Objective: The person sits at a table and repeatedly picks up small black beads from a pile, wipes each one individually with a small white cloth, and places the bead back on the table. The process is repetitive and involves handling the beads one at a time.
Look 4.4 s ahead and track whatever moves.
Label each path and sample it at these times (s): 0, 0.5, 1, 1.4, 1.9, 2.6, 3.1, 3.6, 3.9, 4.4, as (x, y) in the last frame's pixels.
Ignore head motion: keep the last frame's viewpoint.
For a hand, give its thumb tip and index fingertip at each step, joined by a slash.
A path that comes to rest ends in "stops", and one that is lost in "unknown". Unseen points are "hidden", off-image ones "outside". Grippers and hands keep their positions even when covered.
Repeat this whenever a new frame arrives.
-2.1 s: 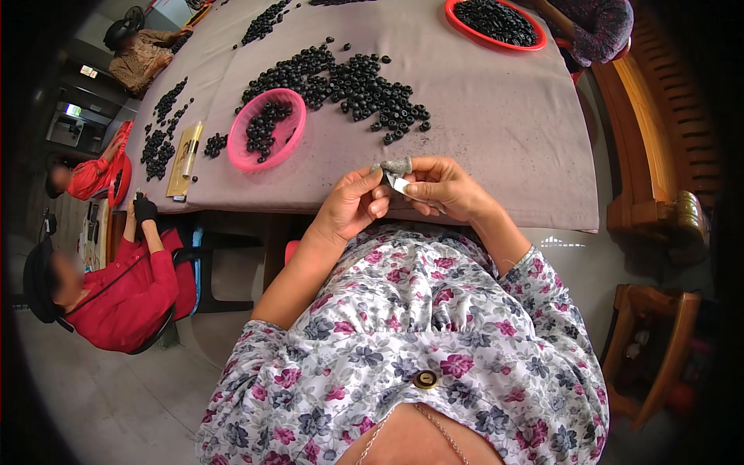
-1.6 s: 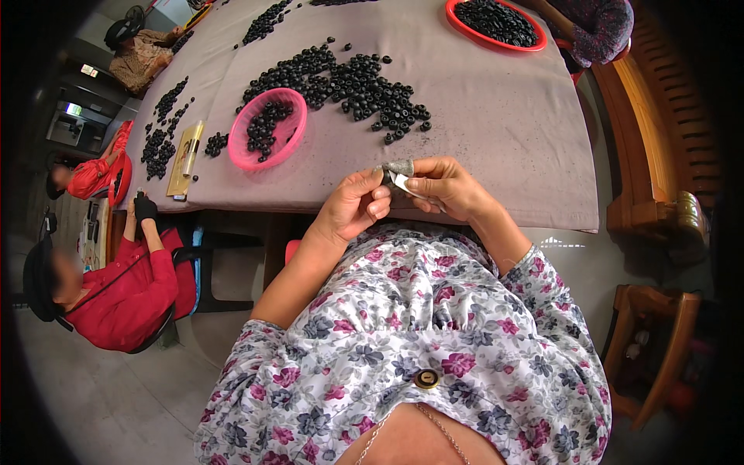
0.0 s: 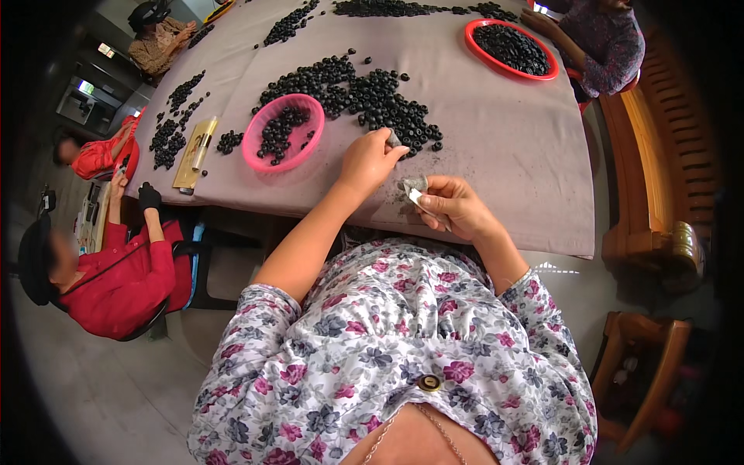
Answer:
small metal trimming knife: (422, 202) (419, 199) (415, 201) (416, 202) (415, 202) (431, 198) (441, 187) (441, 186) (434, 189) (421, 196)
small black bead: hidden (401, 169) (397, 179) (397, 181) (396, 185) (395, 180) hidden hidden hidden hidden
small black bead: hidden hidden hidden hidden hidden hidden hidden hidden (394, 160) (402, 175)
left hand: (404, 150)/(389, 150) (397, 164)/(391, 170) (389, 171)/(394, 181) (389, 175)/(403, 186) (388, 178)/(396, 189) (385, 172)/(391, 184) (378, 133)/(377, 145) (415, 160)/(402, 153) (389, 158)/(395, 160) (395, 168)/(403, 180)
right hand: (421, 199)/(413, 197) (418, 197)/(406, 184) (415, 199)/(402, 176) (416, 199)/(401, 181) (417, 197)/(402, 190) (430, 184)/(414, 175) (442, 168)/(431, 165) (441, 168)/(431, 165) (431, 176)/(422, 172) (421, 191)/(406, 176)

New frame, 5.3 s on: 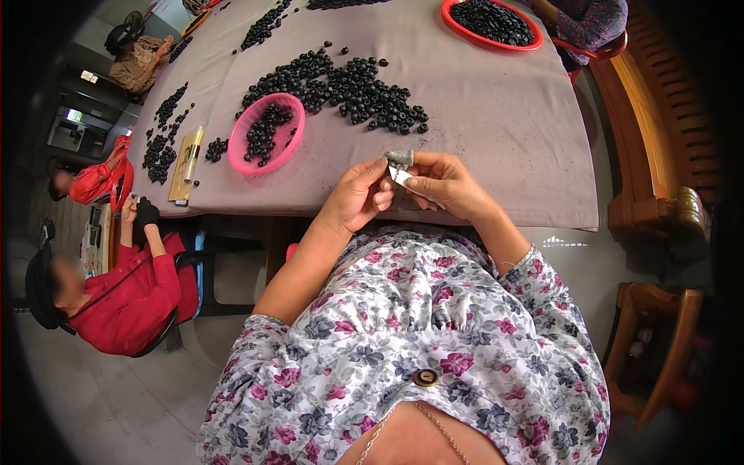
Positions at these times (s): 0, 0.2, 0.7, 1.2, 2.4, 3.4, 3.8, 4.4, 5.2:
small metal trimming knife: (409, 183) (409, 182) (414, 179) (411, 182) (427, 167) (428, 168) (427, 168) (413, 181) (412, 184)
left hand: (380, 157)/(392, 170) (381, 159)/(393, 170) (383, 158)/(395, 167) (380, 159)/(393, 168) (403, 126)/(396, 123) (400, 149)/(392, 145) (394, 142)/(389, 138) (380, 151)/(385, 159) (379, 163)/(400, 170)
right hand: (408, 180)/(392, 166) (408, 180)/(392, 167) (412, 176)/(395, 163) (409, 179)/(393, 164) (424, 154)/(418, 154) (425, 152)/(414, 150) (425, 153)/(414, 150) (410, 176)/(396, 146) (410, 182)/(396, 171)

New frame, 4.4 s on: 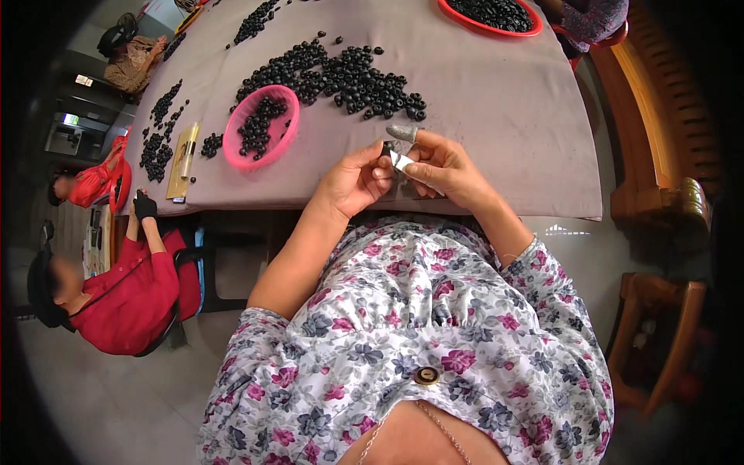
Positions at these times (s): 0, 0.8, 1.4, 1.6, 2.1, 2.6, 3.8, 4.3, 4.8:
left hand: (375, 139)/(381, 148) (375, 152)/(397, 159) (376, 154)/(383, 161) (376, 155)/(388, 160) (377, 154)/(389, 159) (378, 153)/(396, 159) (299, 100)/(312, 114) (375, 113)/(360, 105) (377, 145)/(378, 147)
right hand: (407, 165)/(393, 135) (407, 170)/(392, 160) (405, 167)/(392, 163) (408, 162)/(397, 165) (408, 168)/(392, 158) (409, 169)/(394, 158) (413, 159)/(410, 163) (413, 158)/(408, 160) (414, 160)/(400, 140)

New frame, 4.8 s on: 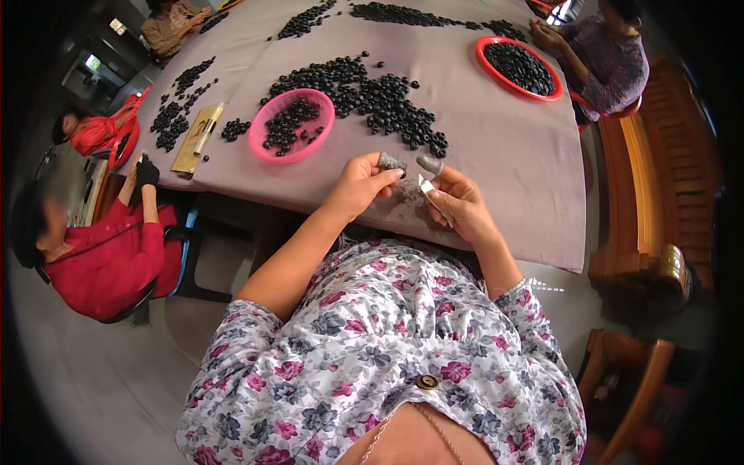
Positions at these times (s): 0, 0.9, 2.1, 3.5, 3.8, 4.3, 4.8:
left hand: (399, 172)/(399, 173) (397, 177)/(405, 186) (399, 174)/(412, 184) (389, 143)/(382, 144) (398, 168)/(401, 180) (400, 170)/(411, 184) (400, 173)/(407, 183)
right hand: (431, 192)/(421, 171) (423, 203)/(410, 182) (425, 198)/(411, 185) (429, 192)/(420, 190) (425, 199)/(412, 174) (425, 199)/(410, 180) (425, 197)/(412, 183)

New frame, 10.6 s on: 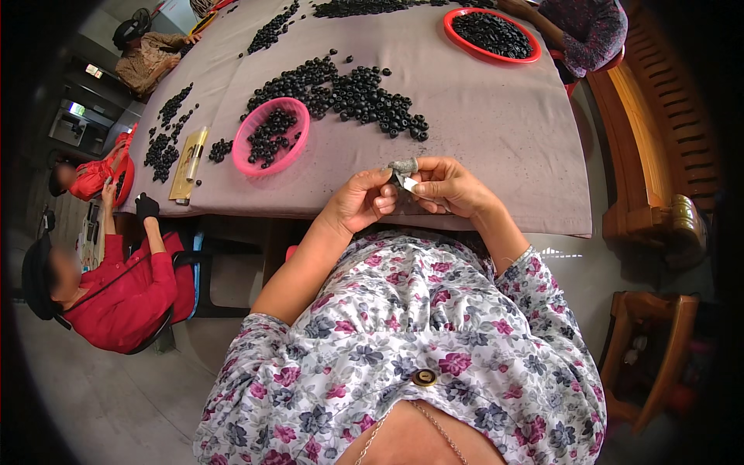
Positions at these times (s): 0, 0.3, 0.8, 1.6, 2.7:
small black bead: (393, 174) (393, 174) (394, 175) (392, 174) (285, 113)
left hand: (385, 169)/(391, 178) (384, 170)/(389, 179) (384, 171)/(387, 180) (383, 170)/(391, 178) (292, 118)/(305, 133)
right hand: (417, 187)/(397, 171) (416, 188)/(398, 174) (414, 185)/(398, 177) (416, 190)/(396, 171) (417, 183)/(408, 182)

